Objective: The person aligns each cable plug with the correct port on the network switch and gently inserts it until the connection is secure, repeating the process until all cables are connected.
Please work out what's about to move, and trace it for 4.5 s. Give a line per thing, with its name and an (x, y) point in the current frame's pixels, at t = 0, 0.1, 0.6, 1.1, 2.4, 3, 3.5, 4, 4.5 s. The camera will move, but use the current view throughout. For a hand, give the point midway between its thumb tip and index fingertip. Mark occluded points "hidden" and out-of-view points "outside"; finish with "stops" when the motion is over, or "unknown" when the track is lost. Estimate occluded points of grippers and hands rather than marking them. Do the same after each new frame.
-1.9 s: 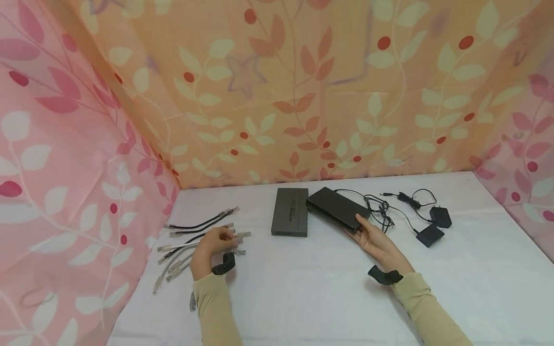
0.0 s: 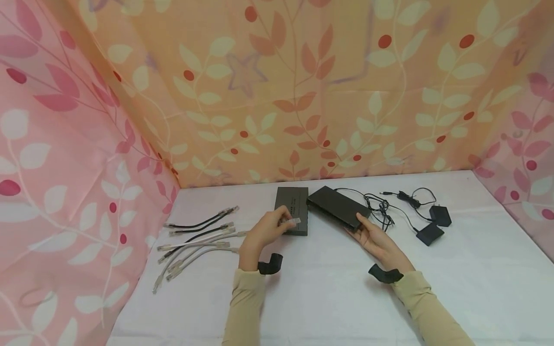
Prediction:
gray ethernet cable: (293, 223) (297, 221) (290, 264) (312, 271) (327, 276) (328, 277) (331, 274) (330, 272) (323, 271)
left hand: (292, 224) (296, 222) (319, 224) (336, 228) (349, 231) (350, 232) (350, 230) (350, 233) (346, 232)

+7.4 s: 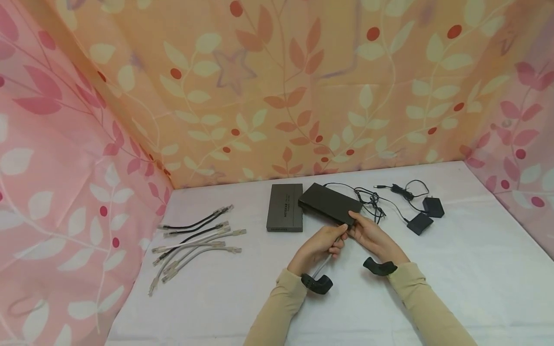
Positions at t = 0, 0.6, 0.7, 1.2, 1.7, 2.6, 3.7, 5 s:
gray ethernet cable: (323, 265) (325, 266) (323, 264) (317, 252) stops
off-white ethernet cable: (198, 252) (198, 252) (198, 252) (198, 252) (198, 252) (198, 252) (194, 269) (227, 256)
left hand: (347, 235) (350, 234) (349, 235) (326, 226) (301, 227) (246, 246) (243, 241) (266, 229)

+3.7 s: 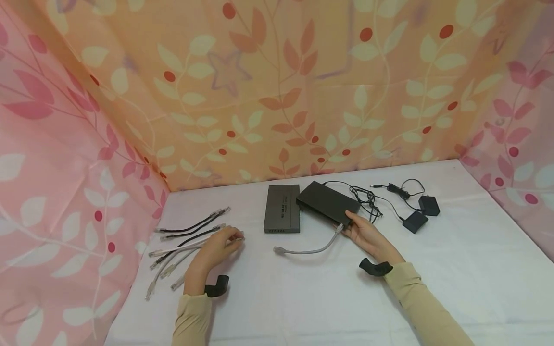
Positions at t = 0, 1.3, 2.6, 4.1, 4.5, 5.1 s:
off-white ethernet cable: (190, 273) (224, 259) (262, 258) (298, 249) stops
left hand: (240, 243) (263, 231) (302, 234) (327, 224) stops

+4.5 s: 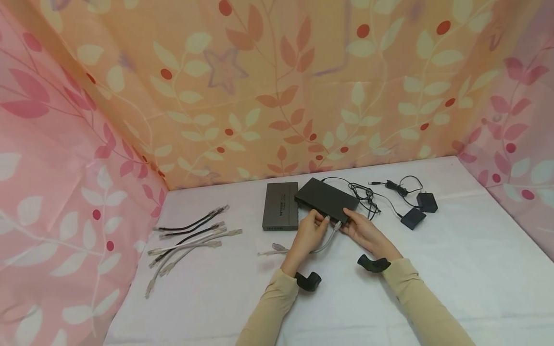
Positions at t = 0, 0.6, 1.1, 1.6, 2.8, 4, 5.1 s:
left hand: (326, 222) (327, 222) (327, 222) (326, 223) (301, 220) (231, 231) (217, 244)

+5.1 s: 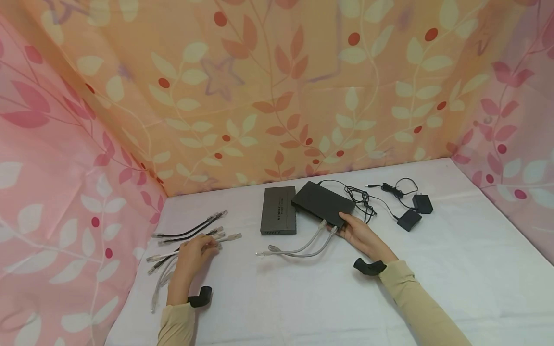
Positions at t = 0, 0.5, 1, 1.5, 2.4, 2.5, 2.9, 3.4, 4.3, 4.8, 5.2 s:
light gray ethernet cable: (174, 261) (180, 261) (196, 258) (213, 249) (239, 246) (242, 245) (262, 242) (278, 242) (291, 246) stops
left hand: (215, 249) (226, 243) (242, 237) (254, 232) (282, 226) (286, 225) (304, 225) (309, 221) (312, 220) stops

